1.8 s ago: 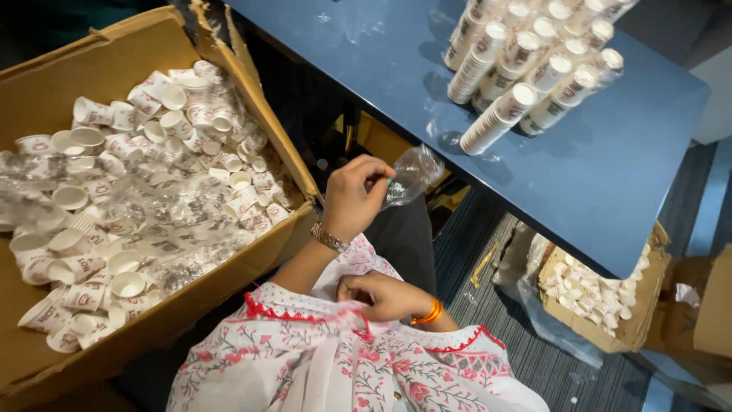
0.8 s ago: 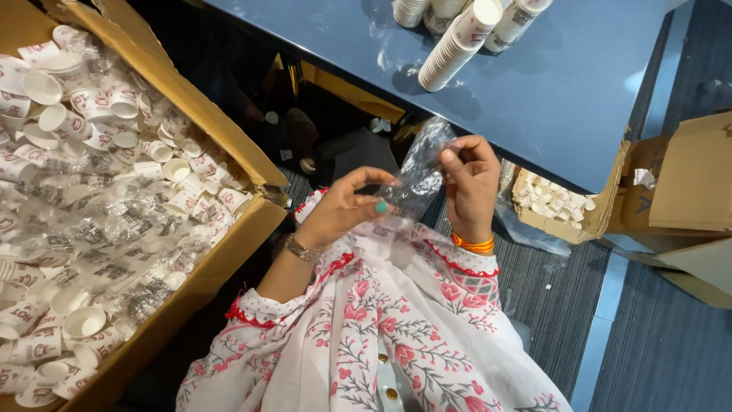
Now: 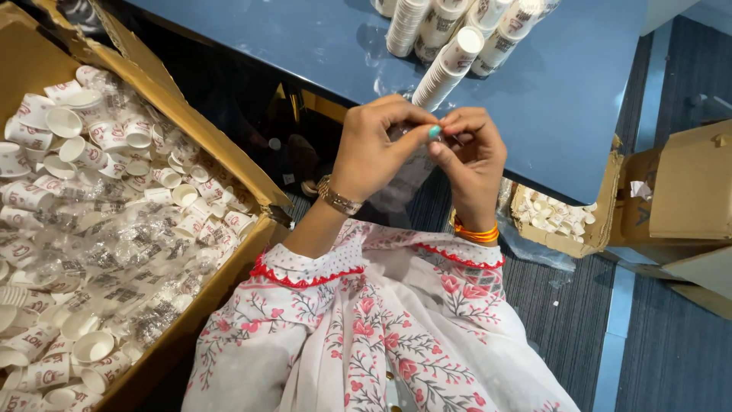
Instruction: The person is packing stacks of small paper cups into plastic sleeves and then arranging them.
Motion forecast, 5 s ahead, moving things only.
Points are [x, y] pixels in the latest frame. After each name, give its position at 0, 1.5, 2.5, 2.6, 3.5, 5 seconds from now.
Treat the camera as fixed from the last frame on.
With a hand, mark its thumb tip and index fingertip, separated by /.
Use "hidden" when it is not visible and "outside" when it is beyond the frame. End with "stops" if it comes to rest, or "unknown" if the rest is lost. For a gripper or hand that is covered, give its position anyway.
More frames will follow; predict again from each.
clear plastic sleeve: [412, 169] [400, 162] [390, 119] [390, 120] [385, 164] [467, 27]
left hand: [431, 131]/[431, 120] [386, 175]/[368, 173] [351, 100]/[348, 101] [350, 99]/[347, 100] [439, 119]/[447, 130] [430, 35]/[424, 56]
right hand: [431, 144]/[448, 131] [424, 158]/[424, 163] [432, 142]/[432, 124] [443, 130]/[449, 111] [468, 114]/[447, 125] [474, 46]/[467, 67]

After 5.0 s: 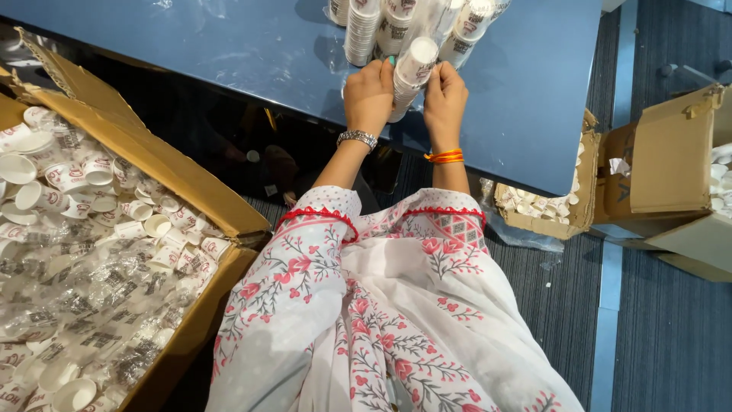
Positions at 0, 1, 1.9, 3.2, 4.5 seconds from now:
clear plastic sleeve: [426, 46] [420, 53] [452, 137] [398, 194] [592, 129]
tall stack of paper cups: [409, 78] [409, 78] [435, 128] [399, 201] [592, 129]
left hand: [389, 57]/[386, 77] [375, 81]/[373, 90] [376, 92]/[386, 95] [400, 163]/[393, 158] [435, 300]/[430, 298]
right hand: [435, 63]/[431, 84] [415, 96]/[415, 106] [411, 119]/[411, 111] [411, 144]/[412, 143] [661, 134]/[652, 136]

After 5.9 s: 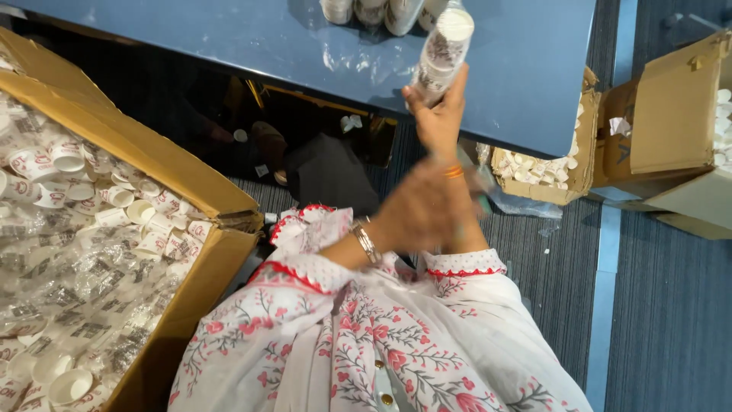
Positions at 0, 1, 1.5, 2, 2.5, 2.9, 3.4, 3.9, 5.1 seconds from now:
clear plastic sleeve: [441, 55] [462, 53] [439, 15] stops
tall stack of paper cups: [441, 55] [462, 55] [438, 15] stops
stack of nested paper cups: hidden hidden hidden hidden hidden hidden [90, 186] [75, 192] [85, 209]
left hand: [457, 227]/[478, 207] [430, 165]/[441, 137] [350, 196]/[354, 182] [104, 245]/[93, 231] [177, 231]/[174, 216] [161, 201]/[154, 197] [83, 190]/[100, 178] [154, 231]/[155, 224] [12, 272]/outside
right hand: [403, 90]/[434, 59] [423, 76]/[469, 52] [310, 188]/[311, 163] [92, 399]/outside [135, 200]/[130, 197] [104, 209]/[94, 197] [79, 220]/[35, 183] [89, 216]/[44, 175] [105, 229]/[53, 201]

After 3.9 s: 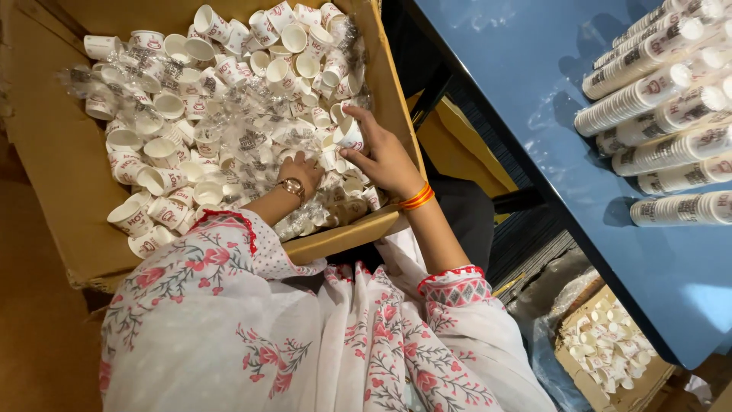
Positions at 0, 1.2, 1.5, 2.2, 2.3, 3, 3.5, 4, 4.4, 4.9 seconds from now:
stack of nested paper cups: [350, 134] [343, 147] [340, 148] [348, 140] [344, 142] [340, 139] [340, 138] [355, 129] [355, 137] [351, 138]
bunch of empty printed plastic sleeves: [257, 137] [257, 137] [257, 137] [257, 137] [257, 137] [257, 137] [257, 137] [257, 137] [262, 168] [164, 75]
left hand: [313, 177]/[315, 173] [204, 128]/[191, 102] [222, 149]/[207, 134] [251, 101]/[254, 79] [269, 113]/[282, 93] [314, 164]/[327, 151] [327, 126]/[323, 126] [337, 140]/[335, 117] [294, 178]/[301, 166] [250, 117]/[244, 104]
right hand: [342, 154]/[346, 110] [339, 168]/[333, 128] [336, 170]/[331, 133] [341, 163]/[338, 121] [340, 164]/[336, 121] [338, 161]/[334, 117] [336, 161]/[336, 108] [338, 142]/[351, 114] [340, 150]/[352, 121] [337, 150]/[348, 121]

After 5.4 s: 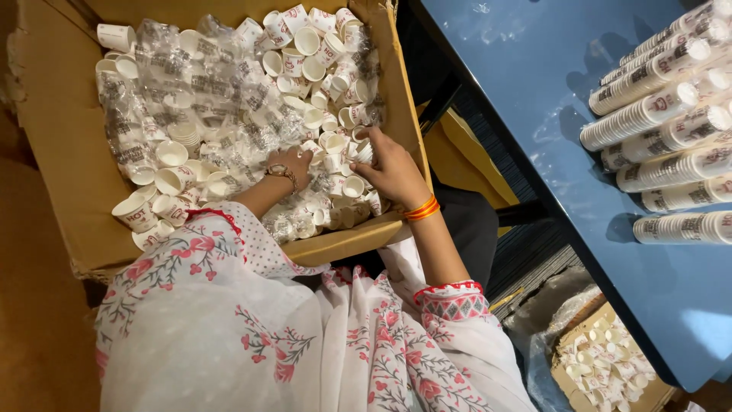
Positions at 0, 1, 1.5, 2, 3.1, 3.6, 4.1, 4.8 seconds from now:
stack of nested paper cups: [363, 150] [356, 154] [361, 158] [366, 155] [356, 162] [355, 149] [349, 156] [348, 154]
left hand: [309, 174]/[306, 156] [345, 140]/[349, 142] [289, 168]/[291, 151] [344, 139]/[343, 139] [247, 114]/[245, 108] [334, 134]/[330, 104] [248, 124]/[243, 125] [314, 114]/[301, 117]
right hand: [352, 166]/[360, 134] [349, 174]/[351, 128] [356, 179]/[355, 139] [357, 177]/[364, 121] [354, 183]/[348, 138] [354, 178]/[359, 109] [348, 181]/[341, 130] [349, 182]/[346, 125]

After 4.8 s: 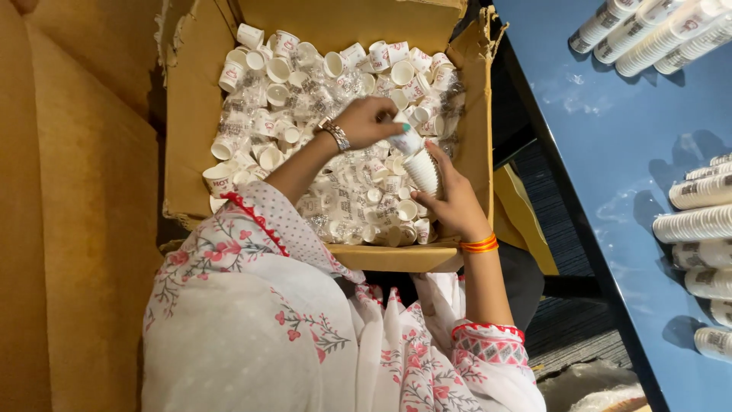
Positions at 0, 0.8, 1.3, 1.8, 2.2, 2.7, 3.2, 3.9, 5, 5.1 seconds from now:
stack of nested paper cups: [422, 171] [420, 169] [423, 175] [425, 168] [421, 165] [431, 192] [548, 231] [660, 297] stops
left hand: [400, 127]/[386, 126] [332, 140]/[313, 148] [366, 125]/[371, 122] [410, 144]/[430, 118] [403, 140]/[422, 120] [412, 181]/[434, 156] [509, 219]/[522, 203] [474, 167]/[484, 161] [412, 201]/[417, 188] [409, 202]/[414, 190]
right hand: [413, 196]/[428, 144] [413, 199]/[423, 145] [417, 202]/[429, 148] [420, 203]/[438, 148] [416, 201]/[441, 144] [443, 177]/[443, 156] [518, 239]/[551, 222] [612, 304]/[654, 327] [421, 177]/[424, 172] [420, 182]/[422, 176]

